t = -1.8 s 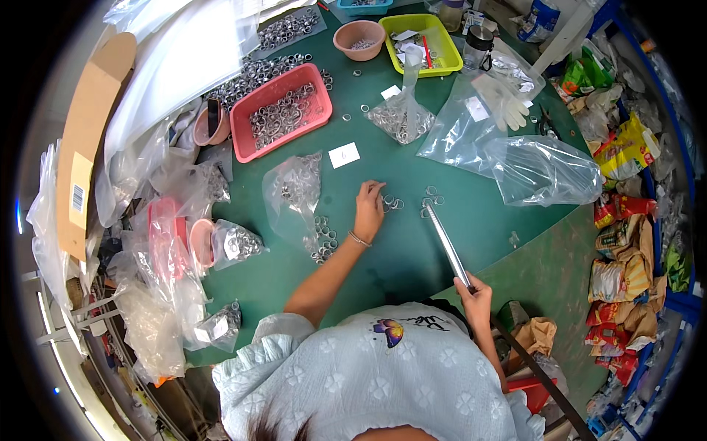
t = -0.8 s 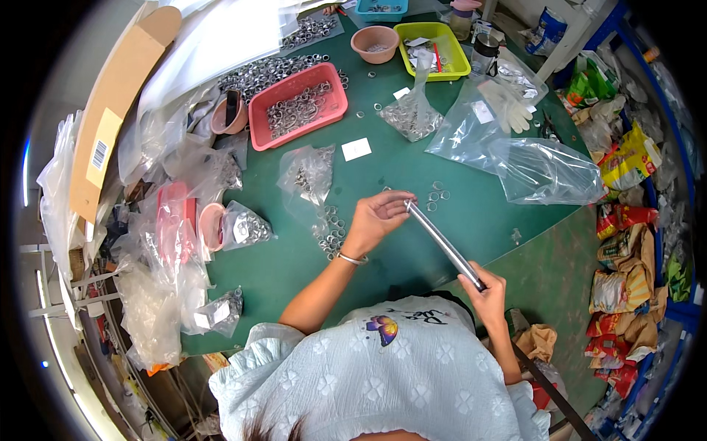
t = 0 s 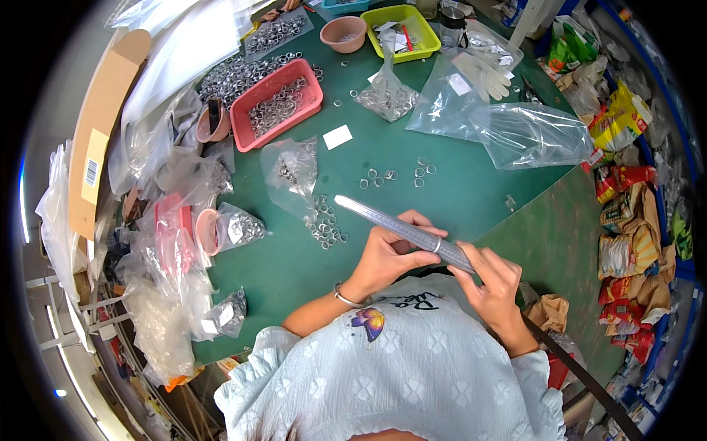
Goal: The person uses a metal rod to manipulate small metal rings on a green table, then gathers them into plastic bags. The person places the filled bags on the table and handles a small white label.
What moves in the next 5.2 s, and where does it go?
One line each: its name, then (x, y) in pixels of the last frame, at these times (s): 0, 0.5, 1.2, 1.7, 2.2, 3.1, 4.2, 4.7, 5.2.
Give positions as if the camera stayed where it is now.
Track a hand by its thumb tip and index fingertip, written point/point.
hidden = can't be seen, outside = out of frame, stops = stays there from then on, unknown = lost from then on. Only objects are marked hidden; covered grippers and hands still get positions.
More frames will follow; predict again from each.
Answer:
tapered metal ring-sizing rod: (407, 233) (409, 228) (469, 224) (464, 214) (443, 210) (414, 221) (404, 229) (418, 224) (461, 224)
small metal ring: (437, 245) (438, 241) (410, 169) stops
small metal ring: (390, 175) (390, 175) (388, 173) (386, 171) (379, 179) (437, 229) (427, 237) (363, 180) (396, 175)
left hand: (438, 262)/(441, 232) (437, 253)/(440, 231) (414, 175)/(409, 164) (390, 172)/(387, 169) (387, 184)/(383, 179) (440, 245)/(443, 221) (432, 256)/(435, 229) (363, 184)/(371, 177) (405, 188)/(399, 173)
right hand: (454, 266)/(463, 244) (453, 264)/(462, 242) (476, 253)/(481, 250) (471, 243)/(472, 238) (456, 241)/(459, 234) (453, 252)/(460, 234) (443, 257)/(449, 238) (446, 259)/(452, 250) (470, 254)/(475, 250)

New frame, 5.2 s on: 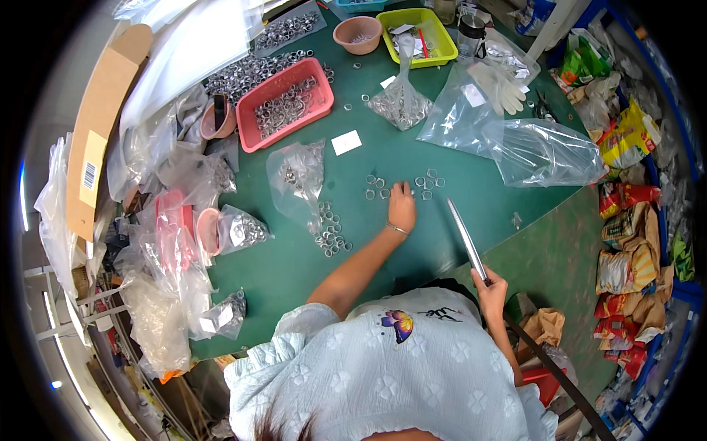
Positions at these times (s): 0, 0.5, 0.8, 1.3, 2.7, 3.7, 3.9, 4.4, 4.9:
tapered metal ring-sizing rod: (467, 240) (463, 237) (452, 236) (433, 241) (432, 239) (415, 251) (410, 255) (406, 262) (403, 267)
small metal ring: (380, 183) (375, 179) (390, 205) (376, 216) (443, 264) (450, 282) (447, 283) (452, 294) (445, 303)
left hand: (413, 198)/(408, 183) (382, 183)/(381, 178) (397, 203)/(401, 193) (387, 207)/(394, 193) (441, 259)/(447, 233) (438, 280)/(444, 247) (435, 282)/(439, 255) (439, 292)/(444, 265) (434, 290)/(440, 266)
right hand: (473, 271)/(479, 267) (469, 268)/(472, 263) (461, 268)/(464, 260) (455, 274)/(461, 263) (458, 273)/(465, 263) (451, 284)/(461, 265) (452, 285)/(462, 265) (449, 292)/(457, 269) (447, 291)/(456, 267)

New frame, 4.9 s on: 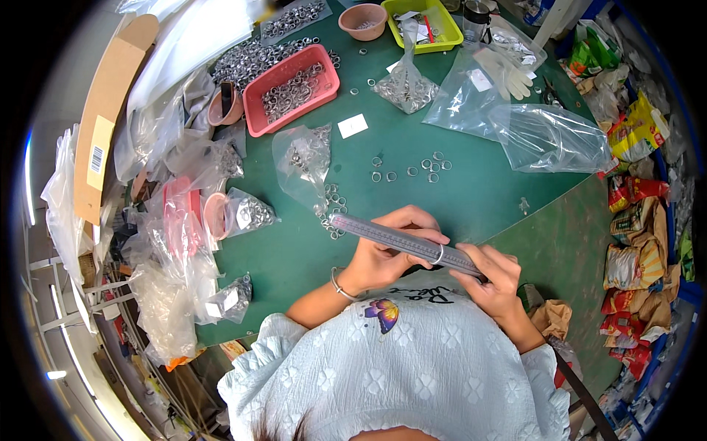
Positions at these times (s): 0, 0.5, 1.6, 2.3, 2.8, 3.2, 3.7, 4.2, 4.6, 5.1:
tapered metal ring-sizing rod: (405, 244) (401, 228) (378, 241) (372, 252) (370, 243) (406, 223) (412, 223) (441, 205) (463, 212) (455, 217)
small metal ring: (439, 255) (430, 240) (400, 252) (393, 264) (390, 251) (298, 214) (230, 213) hidden hidden hidden
small metal ring: (377, 176) (377, 176) (377, 176) (377, 176) (377, 176) (377, 176) (377, 176) (377, 176) (376, 178) (394, 179)
left hand: (436, 266)/(443, 241) (432, 253)/(436, 226) (404, 269)/(405, 240) (398, 286)/(401, 251) (394, 261)/(393, 235) (302, 215)/(298, 204) (239, 220)/(233, 209) (351, 214)/(354, 204) (383, 186)/(378, 173) (386, 178)/(394, 175)
right hand: (451, 270)/(459, 244) (449, 257)/(456, 234) (429, 263)/(429, 241) (424, 275)/(422, 250) (426, 263)/(425, 239) (438, 247)/(441, 231) (441, 245)/(444, 230) (458, 236)/(464, 231) (471, 245)/(478, 237) (468, 250)/(474, 240)

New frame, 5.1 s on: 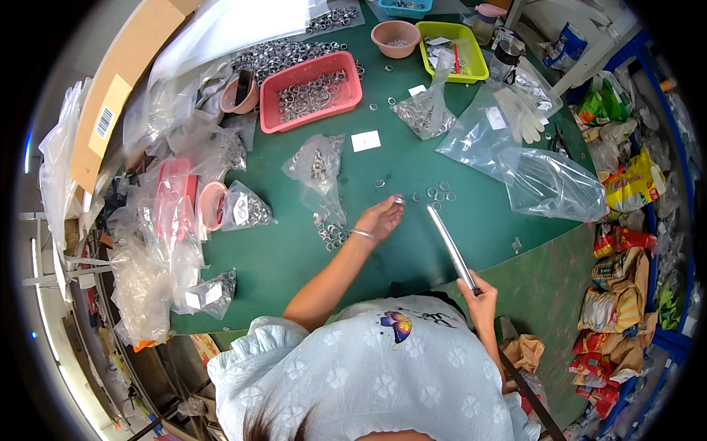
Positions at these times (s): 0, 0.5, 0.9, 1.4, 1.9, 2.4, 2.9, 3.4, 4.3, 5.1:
tapered metal ring-sizing rod: (452, 248) (441, 241) (437, 237) (426, 242) (427, 244) (436, 241) (436, 250) (456, 256) (451, 251) (433, 251)
small metal ring: (399, 202) (437, 232) (455, 255) (453, 263) (451, 264) (447, 255) (450, 265) (409, 210) (425, 207) (425, 207)
small metal ring: (394, 198) (394, 198) (394, 198) (394, 198) (394, 198) (394, 198) (394, 198) (394, 198) (409, 202) (465, 275)
left hand: (392, 200)/(399, 198) (431, 233)/(436, 227) (450, 262)/(456, 247) (446, 275)/(457, 253) (447, 278)/(455, 256) (443, 258)/(450, 248) (447, 269)/(455, 262) (415, 216)/(414, 204) (408, 208)/(410, 196) (456, 286)/(466, 265)

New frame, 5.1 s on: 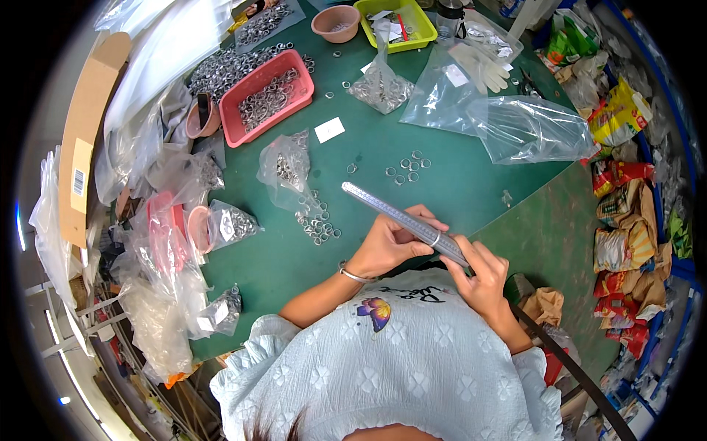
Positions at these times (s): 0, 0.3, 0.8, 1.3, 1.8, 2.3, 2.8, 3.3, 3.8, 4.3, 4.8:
tapered metal ring-sizing rod: (407, 222) (408, 217) (451, 218) (452, 219) (435, 215) (432, 206) (425, 215) (421, 206) (420, 198) (462, 193) (465, 161)
small metal ring: (435, 239) (434, 236) (384, 177) (383, 174) (383, 174) (383, 174) (383, 174) (383, 174) (383, 174) hidden hidden
small metal ring: (351, 169) (351, 169) (351, 169) (349, 167) (392, 169) (455, 226) (461, 235) (444, 220) (425, 201) (382, 167) hidden
left hand: (435, 253)/(443, 229) (433, 244)/(440, 222) (395, 182)/(390, 172) (355, 171)/(353, 162) (380, 173)/(393, 167) (445, 232)/(451, 217) (447, 242)/(454, 226) (437, 228)/(442, 213) (418, 207)/(427, 196) (391, 171)/(385, 161) (393, 186)/(383, 164)
right hand: (445, 256)/(454, 237) (446, 253)/(455, 233) (465, 249)/(472, 239) (465, 249)/(472, 240) (456, 252)/(461, 240) (457, 247)/(467, 230) (455, 255)/(464, 236) (450, 245)/(459, 230) (444, 244)/(440, 241) (471, 222)/(476, 218) (475, 186)/(482, 173)

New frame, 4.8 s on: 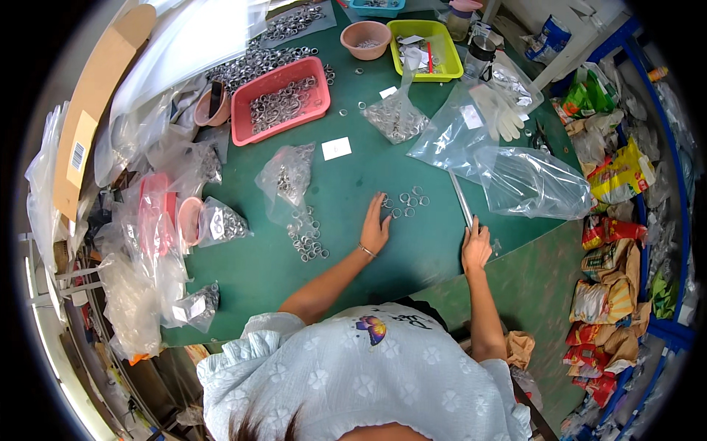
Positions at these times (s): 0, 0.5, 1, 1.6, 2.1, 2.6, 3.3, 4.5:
handful of metal rings: (405, 203) (401, 209) (401, 207) (397, 216) (392, 215) (399, 213) (387, 211) (388, 232)
left hand: (388, 217)/(382, 194) (389, 214)/(387, 191) (363, 225)/(364, 209) (382, 217)/(400, 218) (384, 201)/(400, 198) (399, 199)/(403, 200) (393, 205)/(394, 206) (394, 230)/(395, 227)
right hand: (467, 230)/(477, 218) (397, 223)/(408, 186) (391, 207)/(394, 202) (402, 196)/(396, 199) (382, 218)/(391, 207) (404, 195)/(410, 181) unknown

